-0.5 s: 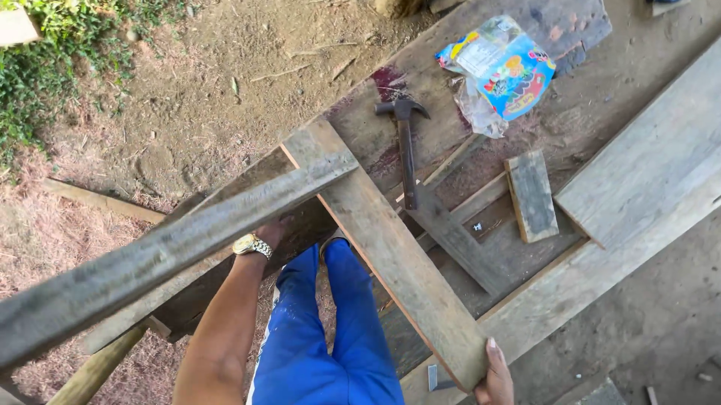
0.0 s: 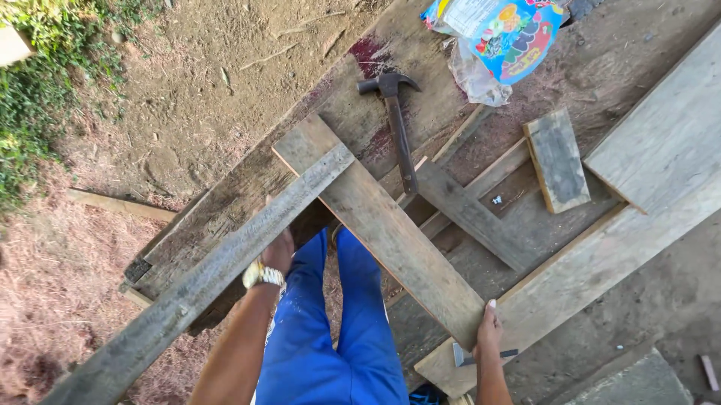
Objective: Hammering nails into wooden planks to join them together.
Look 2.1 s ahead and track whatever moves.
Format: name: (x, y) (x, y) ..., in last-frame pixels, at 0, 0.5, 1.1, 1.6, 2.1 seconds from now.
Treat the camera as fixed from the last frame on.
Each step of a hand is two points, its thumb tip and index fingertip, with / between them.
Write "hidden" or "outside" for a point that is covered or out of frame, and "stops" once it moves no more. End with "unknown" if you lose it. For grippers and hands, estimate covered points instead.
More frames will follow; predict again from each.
L-shaped assembly of two joined wooden planks: (324, 171) (335, 184) (331, 171) (327, 163) (339, 190)
long narrow pale wooden plank: (198, 271) (220, 242) stops
left hand: (289, 228)/(275, 208) (333, 231)/(305, 188) (269, 300)/(258, 221) (262, 323)/(257, 240) (265, 279)/(274, 262)
right hand: (494, 303)/(482, 308) (487, 285)/(487, 297) (469, 276)/(485, 286) (495, 193)/(500, 187) (513, 52)/(509, 45)

